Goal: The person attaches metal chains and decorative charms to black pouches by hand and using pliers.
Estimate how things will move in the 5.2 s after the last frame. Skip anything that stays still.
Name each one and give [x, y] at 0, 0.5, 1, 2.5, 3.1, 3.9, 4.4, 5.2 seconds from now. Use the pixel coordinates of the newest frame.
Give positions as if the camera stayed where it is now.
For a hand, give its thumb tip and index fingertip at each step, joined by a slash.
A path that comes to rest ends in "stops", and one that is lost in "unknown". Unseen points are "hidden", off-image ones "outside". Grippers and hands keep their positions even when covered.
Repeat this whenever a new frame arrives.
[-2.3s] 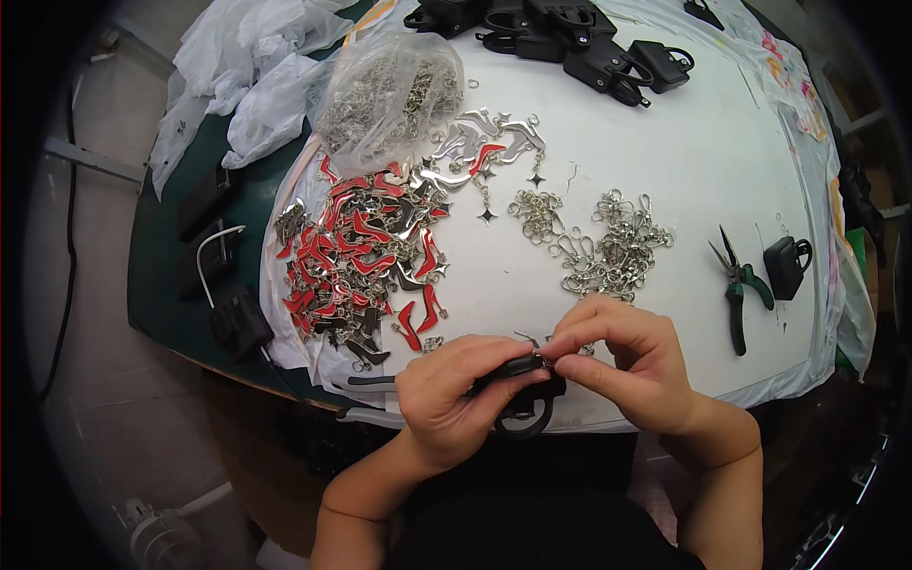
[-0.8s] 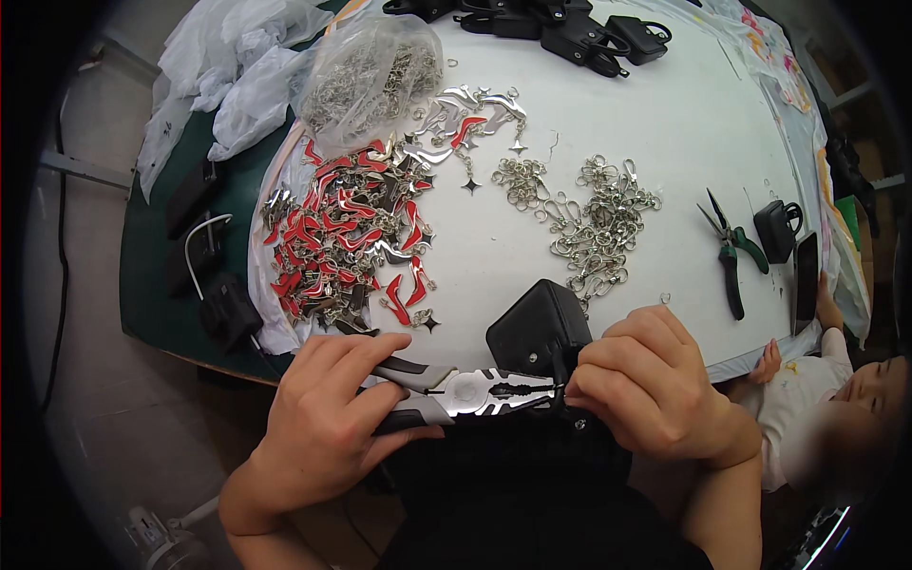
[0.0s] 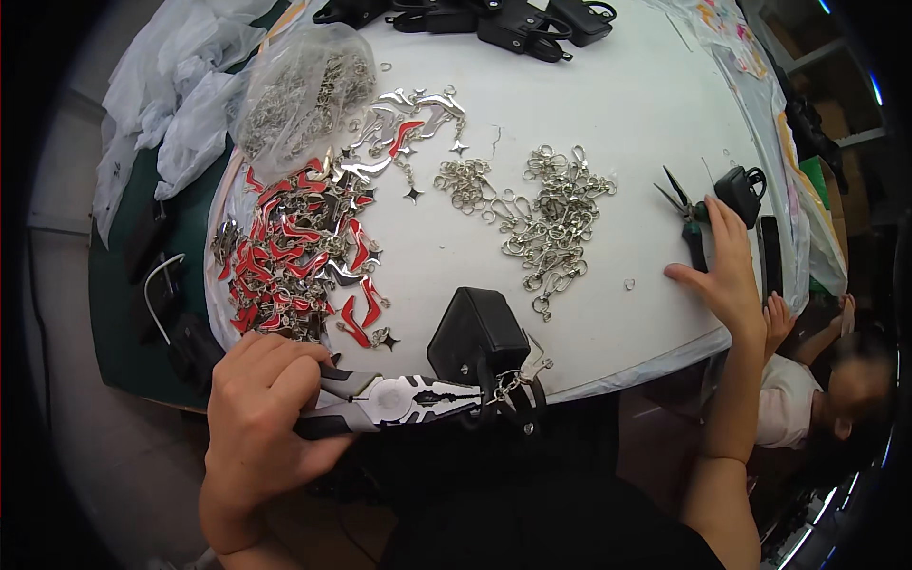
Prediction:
gray-handled combination pliers: [382, 400] [372, 413] [362, 414] [408, 392] stops
green-handled needle-nose pliers: [691, 215] [611, 388] [597, 386] [683, 239] [686, 225] stops
black mini handbag pouch: [479, 342] [453, 350] [438, 346] [488, 381] [419, 459] hidden hidden hidden
silver high-heel charm: [533, 363] [510, 387] [498, 387] [544, 357] [448, 401] hidden hidden hidden
left hand: [341, 422]/[308, 397] [331, 428]/[315, 377] [330, 426]/[306, 371] [496, 410]/[525, 315] [450, 487]/[430, 410] [359, 469]/[350, 388] [492, 198]/[495, 180] [504, 228]/[482, 222]
right hand: [678, 259]/[711, 200] [614, 428]/[623, 321] [602, 439]/[607, 341] [675, 273]/[688, 226] [492, 443]/[468, 420] [524, 173]/[515, 167] [525, 179]/[526, 172] [567, 212]/[560, 201]

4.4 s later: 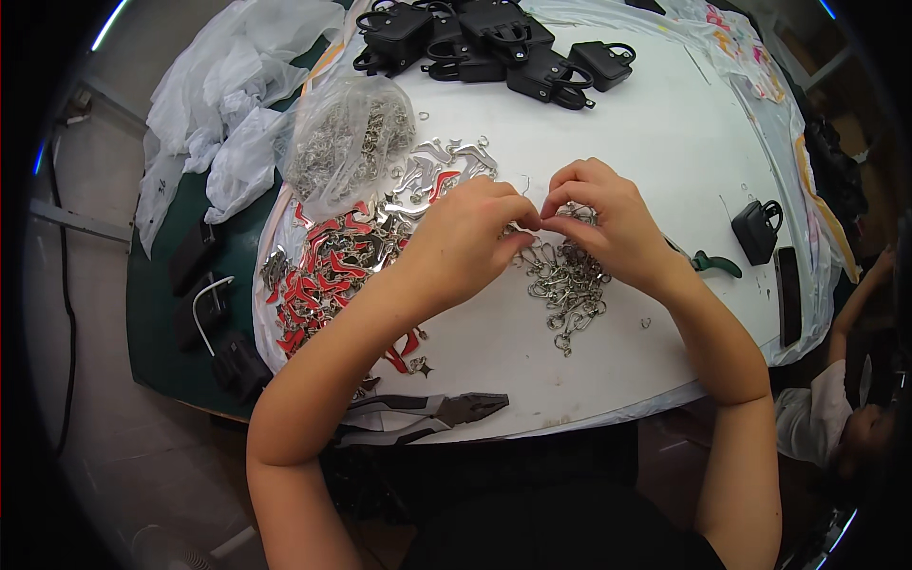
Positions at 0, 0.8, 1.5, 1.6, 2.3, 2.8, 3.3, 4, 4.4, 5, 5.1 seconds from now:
black mini handbag pouch: [540, 74] [540, 74] [540, 74] [540, 74] [557, 80] [555, 285] [538, 305] [559, 324] [551, 353] [526, 376] [526, 378]
silver clasp chain: hidden [543, 254] [535, 295] [542, 298] [621, 243] [621, 292] [581, 346] [604, 347] [617, 347] [570, 355] [563, 356]
left hand: [524, 243]/[527, 226] [533, 272]/[514, 266] [517, 302]/[490, 292] [514, 314]/[497, 300] [557, 100]/[559, 77] [570, 231]/[570, 206] [555, 356]/[556, 235] [476, 422]/[448, 374] [425, 428]/[398, 421] [392, 454]/[375, 431] [396, 457]/[380, 430]
right hand: [554, 224]/[555, 218] [590, 256]/[584, 246] [572, 282]/[561, 274] [577, 284]/[572, 274] [614, 249]/[630, 243] [627, 282]/[622, 275] [577, 336]/[580, 328] [559, 338]/[574, 326] [576, 356]/[587, 341] [542, 408]/[554, 394] [542, 412]/[555, 395]

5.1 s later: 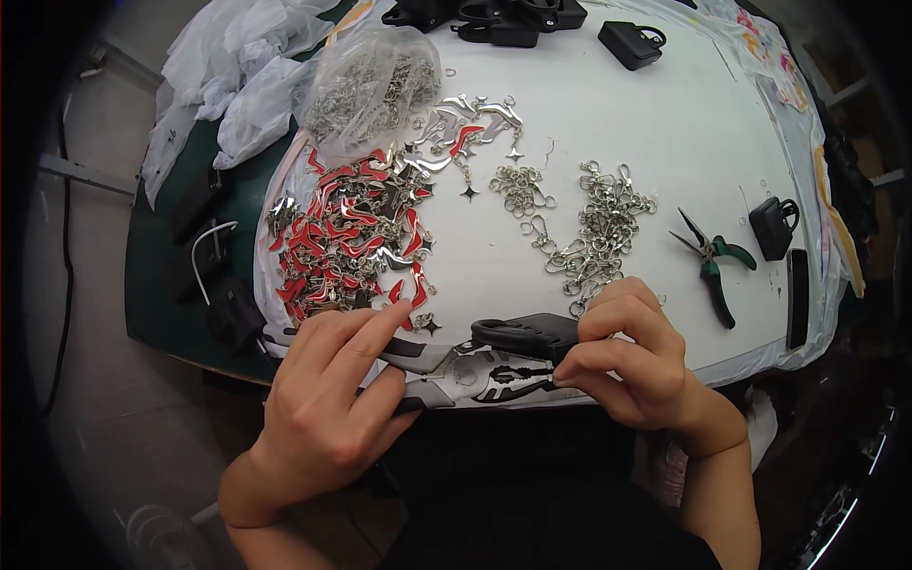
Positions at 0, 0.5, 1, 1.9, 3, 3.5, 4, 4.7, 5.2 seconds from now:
gray-handled combination pliers: [456, 375] [432, 352] [427, 366] [422, 369] hidden [420, 376] stops
green-handled needle-nose pliers: [710, 252] [713, 254] [633, 366] [632, 368] [717, 259] stops
black mini handbag pouch: [542, 339] [543, 343] [527, 347] [526, 369] [519, 323] [509, 328] stops
silver clasp chain: [580, 322] [545, 325] [535, 342] [539, 343] hidden hidden hidden hidden hidden
silver high-heel charm: [499, 117] [499, 117] [499, 117] [499, 117] [499, 117] [499, 117] [509, 120] [531, 134] [563, 198]
left hand: [392, 419]/[379, 385] [382, 391]/[362, 364] [366, 400]/[346, 374] [361, 392]/[337, 371] [507, 350]/[539, 275] [453, 240]/[457, 203] [495, 125]/[496, 112] [524, 146]/[501, 135] [549, 217]/[525, 198]
right hand: [554, 379]/[571, 360] [707, 296]/[734, 245] [636, 396]/[665, 309] [636, 413]/[655, 332] [712, 287]/[737, 243] [565, 211]/[564, 198] [583, 218]/[587, 209] [592, 211]/[588, 201] [591, 222]/[583, 212]

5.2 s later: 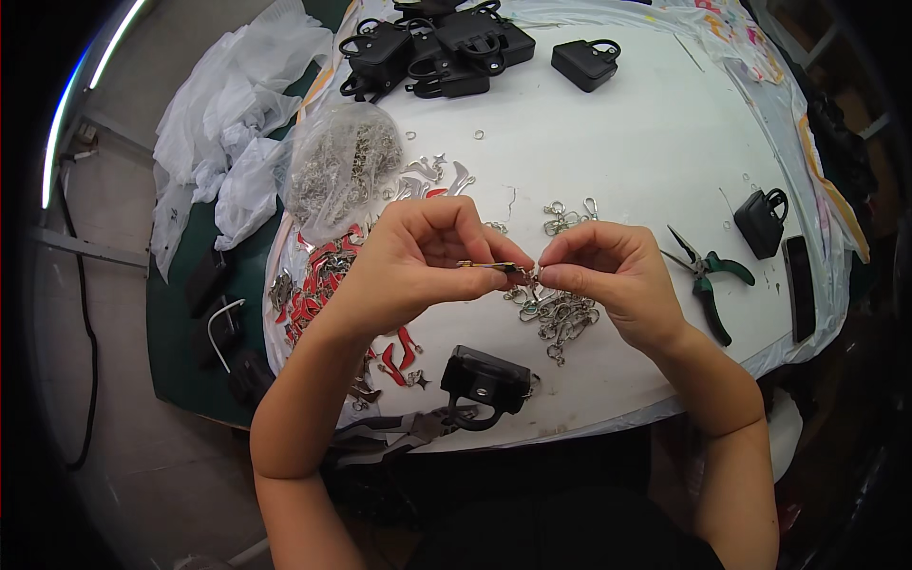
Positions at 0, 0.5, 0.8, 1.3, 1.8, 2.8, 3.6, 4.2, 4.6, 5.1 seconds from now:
gray-handled combination pliers: [406, 430] [406, 430] [406, 430] [406, 430] [406, 430] [406, 430] [422, 427] [454, 431] [449, 440] [427, 422]
black mini handbag pouch: [486, 379] [487, 382] [503, 387] [519, 406] [518, 400] [515, 403] [527, 371] [509, 384] [506, 392] [498, 379]
silver high-heel charm: [502, 268] [527, 347] hidden hidden hidden hidden hidden hidden hidden [529, 404]
left hand: [499, 281]/[474, 268] [489, 440]/[479, 418] [484, 392]/[468, 371] [501, 394]/[496, 371] [506, 390]/[486, 364] [525, 408]/[504, 384] [411, 462]/[387, 442] [433, 461]/[402, 439] [421, 468]/[399, 434] [403, 444]/[368, 427]
right hand: [546, 275]/[540, 264] [517, 356]/[515, 343] [532, 409]/[522, 390] [527, 396]/[527, 385] [520, 378]/[510, 360] [538, 412]/[534, 398] [567, 415]/[566, 405] [545, 434]/[546, 420] [539, 446]/[538, 431] [683, 306]/[705, 246]

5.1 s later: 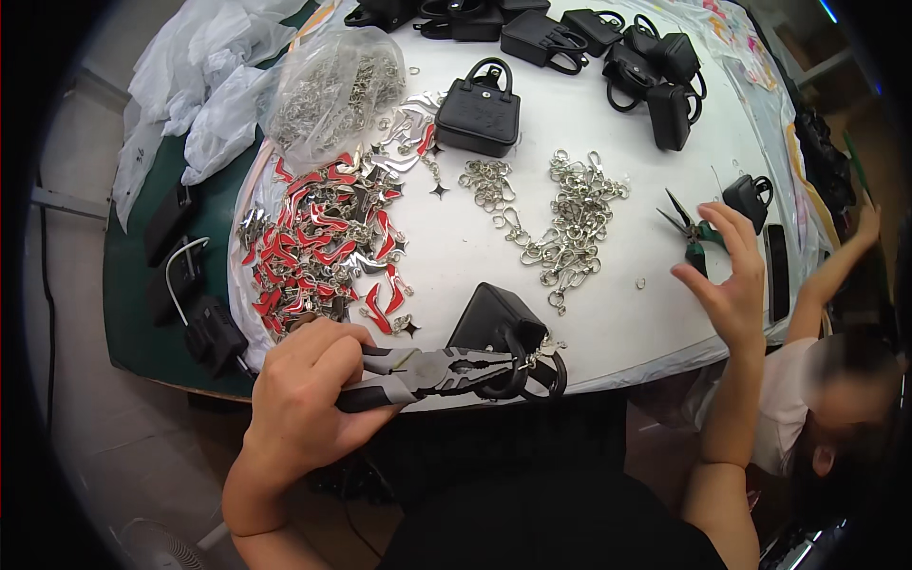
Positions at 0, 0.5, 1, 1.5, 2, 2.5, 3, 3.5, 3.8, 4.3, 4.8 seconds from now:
green-handled needle-nose pliers: [693, 232] [656, 306] [622, 364] [622, 374] [629, 357] [660, 366] [693, 236] [685, 236] stops
black mini handbag pouch: [496, 328] [487, 320] [477, 327] [472, 313] [486, 310] [544, 327] [520, 374] [509, 396] [516, 418] [521, 430] [502, 370]
silver high-heel charm: [543, 349] [542, 356] [538, 358] [537, 355] [549, 351] [600, 346] [588, 338] hidden hidden hidden hidden
left hand: [388, 401]/[352, 379] [371, 395]/[365, 341] [373, 402]/[362, 347] [376, 387]/[352, 330] [391, 388]/[370, 331] [450, 399]/[417, 337] [532, 421]/[549, 311] [537, 444]/[541, 336] [539, 492]/[535, 315] [488, 489]/[524, 320] [507, 449]/[475, 300]
right hand: [679, 269]/[705, 213] [662, 346]/[671, 280] [635, 405]/[648, 308] [626, 433]/[633, 340] [626, 406]/[641, 317] [655, 414]/[669, 321] [694, 267]/[711, 223] [571, 371]/[564, 344] [548, 397]/[537, 361] [545, 398]/[531, 387] [537, 322]/[494, 315]

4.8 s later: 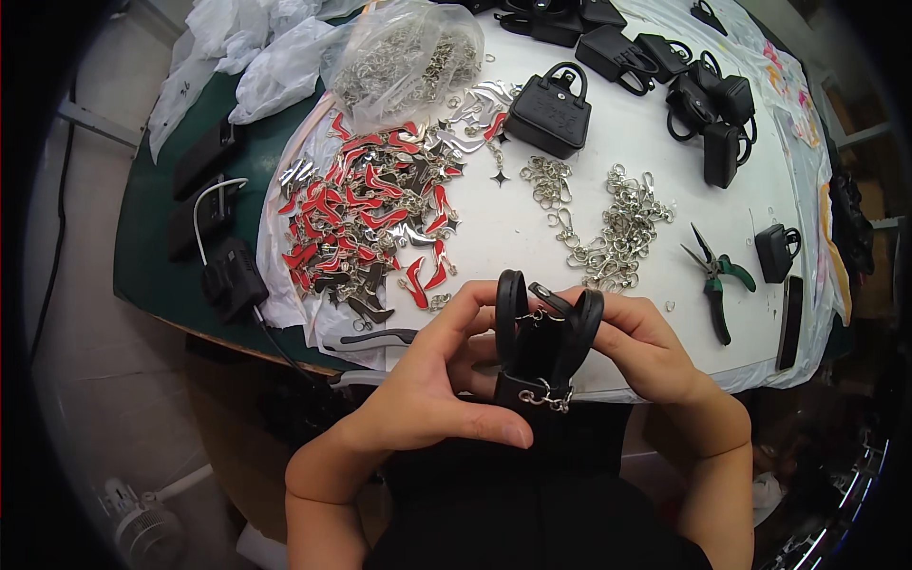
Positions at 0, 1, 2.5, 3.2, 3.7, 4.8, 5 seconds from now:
black mini handbag pouch: [539, 363] [502, 419] hidden hidden hidden hidden hidden
black mini handbag pouch: [549, 118] [549, 118] [549, 118] [549, 118] [549, 118] [578, 233] [589, 228]
silver clasp chain: hidden hidden [561, 245] [574, 234] [599, 249] [614, 274] [633, 277]
left hand: [536, 442]/[524, 290] [521, 479]/[479, 376] [556, 245]/[562, 232] [558, 219]/[546, 214] [558, 178]/[563, 138] [562, 282]/[614, 156] [574, 281]/[635, 162]
right hand: [577, 322]/[534, 309] [647, 351]/[617, 303] [621, 228]/[613, 218] [598, 252]/[595, 244] [611, 240]/[614, 236] [617, 264]/[626, 250] [629, 257]/[629, 242]

